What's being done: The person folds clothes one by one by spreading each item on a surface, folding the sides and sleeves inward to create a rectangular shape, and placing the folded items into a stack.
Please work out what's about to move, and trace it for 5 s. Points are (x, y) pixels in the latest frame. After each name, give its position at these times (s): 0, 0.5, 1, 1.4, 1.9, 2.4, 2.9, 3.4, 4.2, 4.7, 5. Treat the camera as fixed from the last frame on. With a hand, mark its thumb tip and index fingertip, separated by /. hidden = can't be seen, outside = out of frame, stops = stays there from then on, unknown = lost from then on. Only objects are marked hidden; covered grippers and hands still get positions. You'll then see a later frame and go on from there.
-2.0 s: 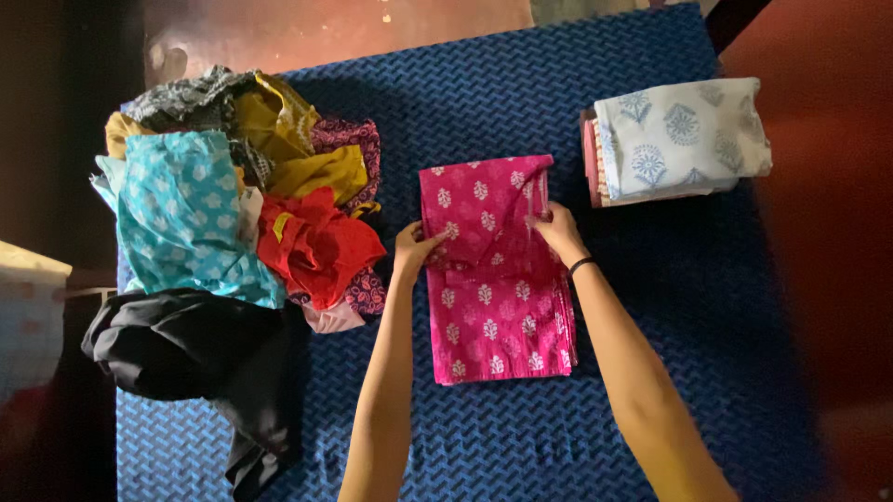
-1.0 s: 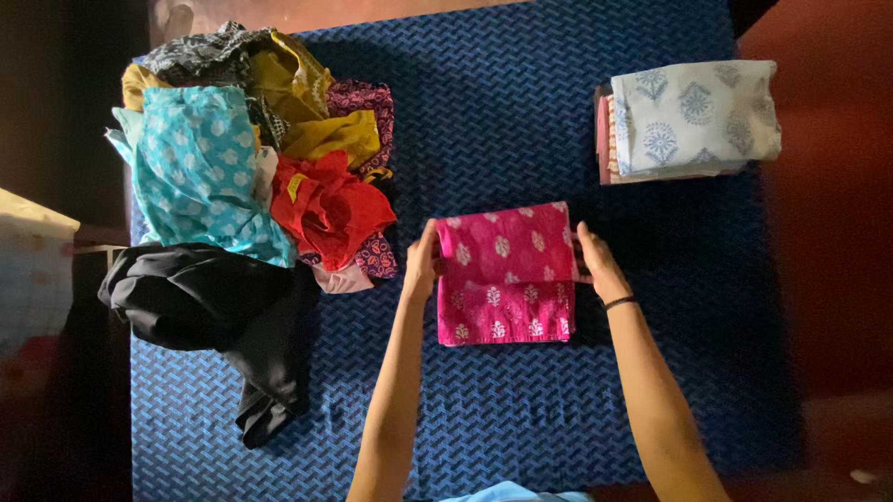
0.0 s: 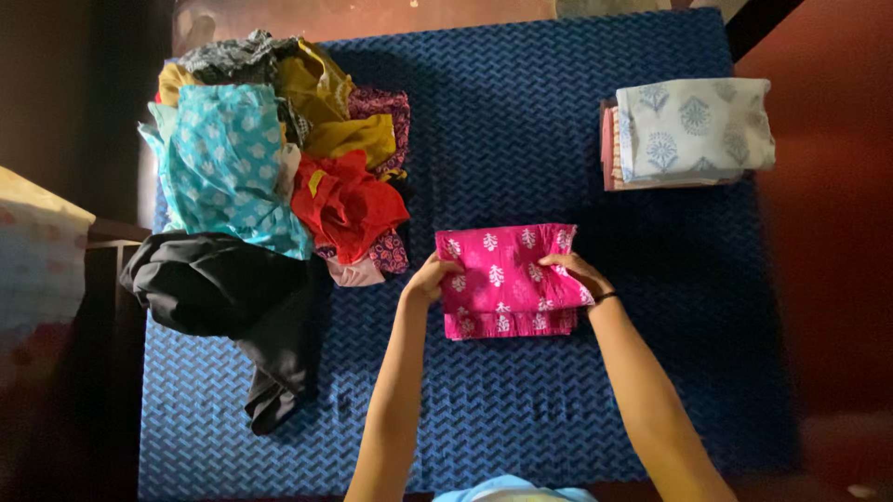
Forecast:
pink garment with white floral print: (509, 278) (506, 277) (510, 275) (510, 275) (510, 275) (510, 275) (510, 275) (510, 288) (618, 227) (678, 116) (684, 100)
left hand: (462, 269)/(462, 254) (455, 288)/(452, 252) (423, 247)/(410, 225) (494, 269)/(487, 237) (473, 273)/(442, 244) (500, 277)/(488, 244) (465, 274)/(437, 251) (471, 281)/(463, 278) (565, 241)/(547, 199) (611, 140)/(590, 96) (610, 116)/(602, 80)
right hand: (543, 260)/(532, 259) (550, 271)/(542, 253) (580, 234)/(590, 219) (492, 268)/(502, 239) (543, 265)/(574, 240) (505, 272)/(522, 243) (569, 275)/(595, 256) (539, 292)/(550, 282) (662, 229)/(669, 210) (728, 112)/(738, 98) (756, 89)/(768, 71)

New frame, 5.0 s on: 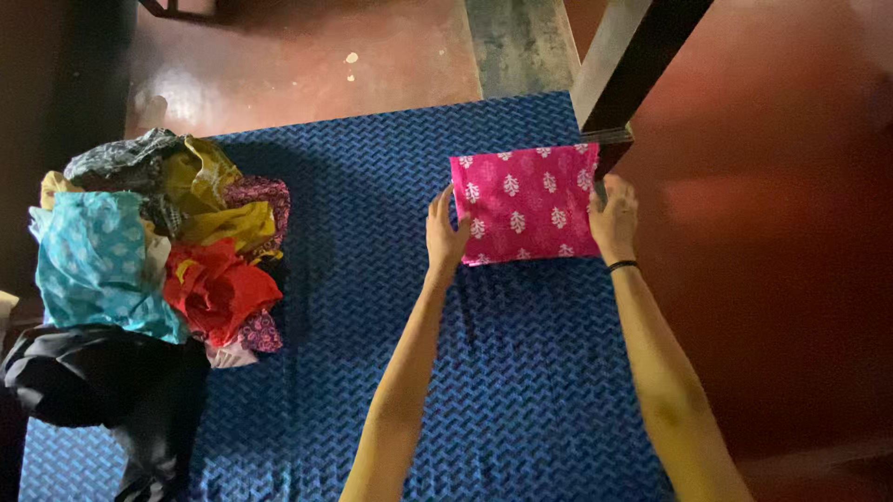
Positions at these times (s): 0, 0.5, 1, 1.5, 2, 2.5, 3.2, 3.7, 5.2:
turquoise patterned long-sleeve top: (95, 265) (95, 265) (95, 265) (95, 265) (95, 265) (95, 265) (95, 265) (130, 253) (339, 356)
left hand: (468, 217)/(455, 186) (503, 198)/(481, 170) (478, 226)/(444, 196) (363, 333)/(363, 323) (317, 381)/(318, 370) (263, 395)/(264, 383) (156, 312)/(150, 299) (137, 297)/(112, 293) (333, 385)/(309, 368)
right hand: (593, 192)/(601, 177) (506, 195)/(522, 166) (515, 194)/(534, 164) (446, 298)/(444, 289) (409, 359)/(413, 345) (351, 364)/(353, 350) (221, 274)/(229, 260) (193, 262)/(214, 244) (368, 374)/(374, 367)

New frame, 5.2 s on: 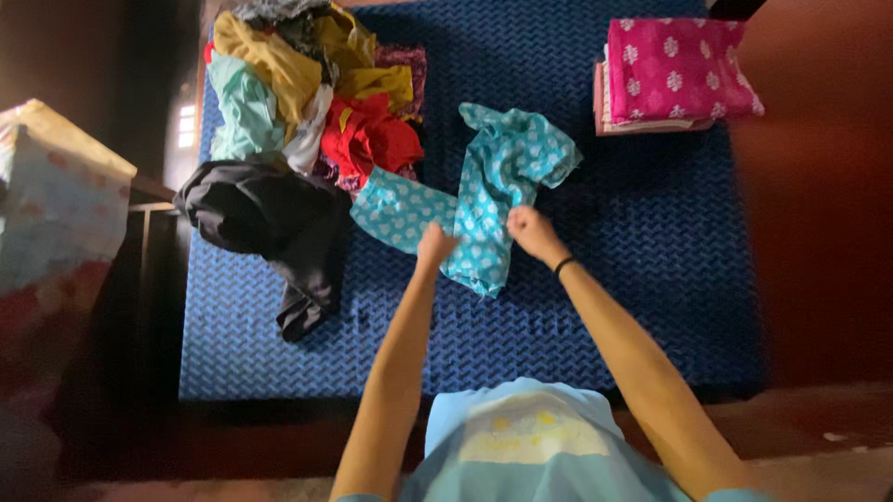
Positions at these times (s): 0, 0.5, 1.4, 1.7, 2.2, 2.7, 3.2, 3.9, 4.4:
turquoise patterned long-sleeve top: (491, 195) (497, 187) (521, 177) (514, 183) (521, 181) (489, 154) (496, 155) (500, 175) (492, 190)
left hand: (464, 236)/(439, 223) (481, 195)/(486, 196) (491, 166)/(468, 133) (440, 158)/(436, 136) (481, 136)/(488, 101) (486, 214)/(475, 222) (475, 194)/(478, 205) (453, 229)/(445, 232) (436, 250)/(432, 246)
right hand: (507, 221)/(510, 218) (507, 231)/(508, 212) (554, 150)/(575, 127) (599, 156)/(598, 139) (596, 103)/(588, 86) (506, 205)/(519, 201) (529, 192)/(536, 196) (547, 217)/(551, 213) (552, 249)/(559, 246)

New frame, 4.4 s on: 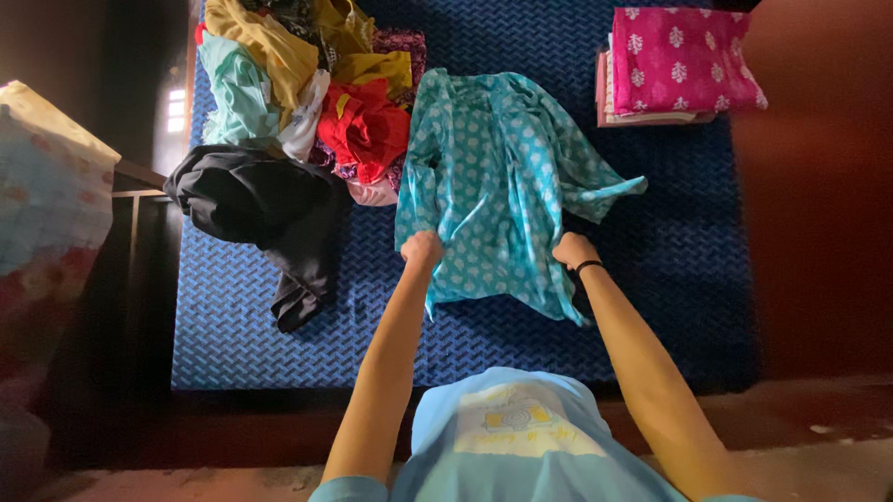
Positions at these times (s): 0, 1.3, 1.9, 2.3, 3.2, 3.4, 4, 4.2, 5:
turquoise patterned long-sleeve top: (494, 184) (492, 206) (494, 218) (502, 229) (503, 230) (503, 234) (497, 238) (493, 236) (493, 229)
left hand: (436, 245)/(432, 241) (452, 153)/(447, 152) (462, 154)/(465, 149) (502, 160)/(498, 131) (502, 162)/(495, 179) (495, 165)/(491, 166) (491, 186)/(488, 167) (493, 181)/(488, 162) (487, 166)/(484, 170)
right hand: (554, 244)/(561, 240) (511, 155)/(518, 142) (552, 179)/(559, 171) (516, 167)/(507, 117) (505, 169)/(519, 146) (514, 195)/(522, 170) (505, 201)/(506, 191) (491, 213)/(497, 193) (516, 238)/(509, 242)

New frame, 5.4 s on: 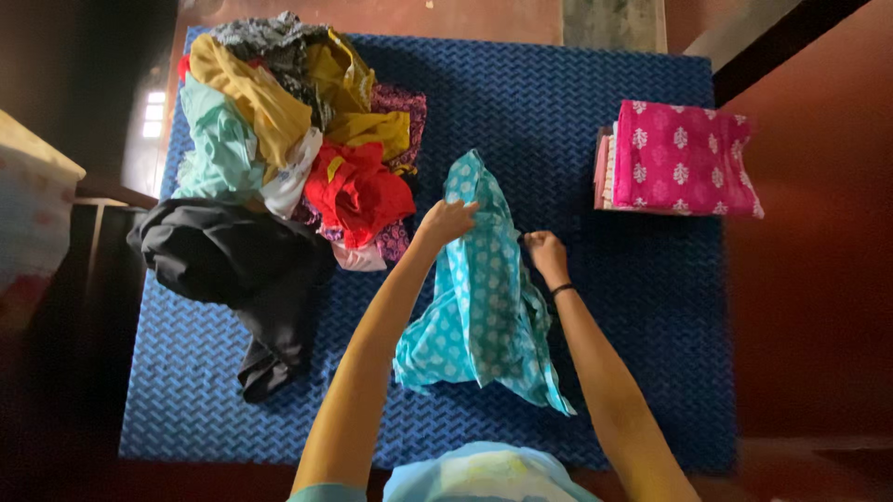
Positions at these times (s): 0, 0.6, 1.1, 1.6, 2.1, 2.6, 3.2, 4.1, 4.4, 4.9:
turquoise patterned long-sleeve top: (480, 290) (483, 284) (476, 288) (467, 297) (471, 294) (488, 311) (484, 308) (490, 251) (490, 247) (492, 231)
left hand: (463, 224)/(460, 227) (447, 217)/(452, 211) (444, 238)/(430, 227) (433, 231)/(428, 228) (458, 222)/(456, 220) (478, 214)/(501, 204) (485, 207)/(486, 193) (454, 250)/(430, 233) (428, 303)/(418, 299) (466, 318)/(466, 301)
right hand: (520, 232)/(524, 241) (516, 231)/(527, 227) (509, 250)/(521, 237) (450, 253)/(464, 234) (470, 224)/(472, 215) (496, 235)/(498, 223) (518, 279)/(530, 262) (539, 272)/(547, 253) (552, 312)/(575, 294) (532, 320)/(542, 315)

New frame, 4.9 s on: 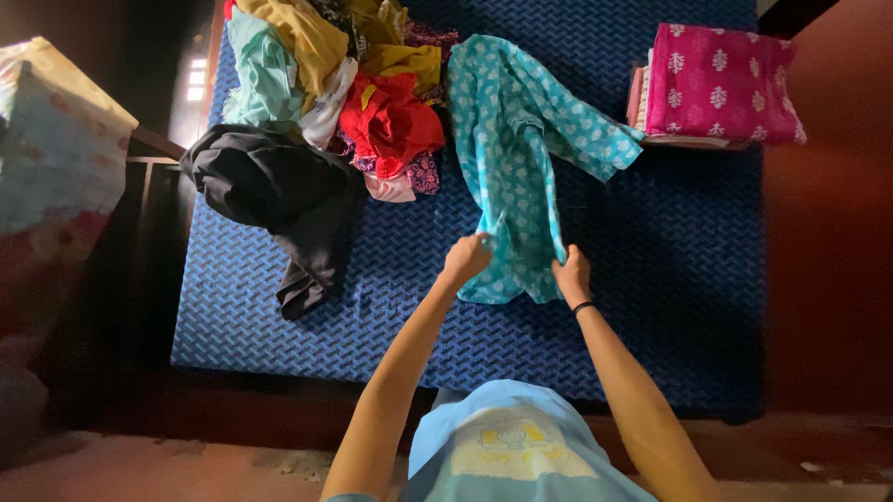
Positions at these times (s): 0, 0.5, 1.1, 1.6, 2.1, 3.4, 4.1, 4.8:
turquoise patterned long-sleeve top: (513, 165) (504, 156) (504, 159) (504, 152) (501, 150) (506, 147) (511, 190) (499, 190)
left hand: (488, 251)/(488, 236) (525, 255)/(520, 216) (493, 231)/(486, 228) (515, 219)/(514, 208) (511, 222)/(506, 200) (503, 235)/(500, 226) (489, 217)/(497, 213) (507, 140)/(503, 141)
right hand: (554, 255)/(563, 250) (525, 251)/(540, 236) (533, 236)/(547, 218) (524, 226)/(529, 213) (525, 214)/(528, 203) (581, 185)/(579, 175) (545, 234)/(542, 228) (523, 246)/(528, 241)

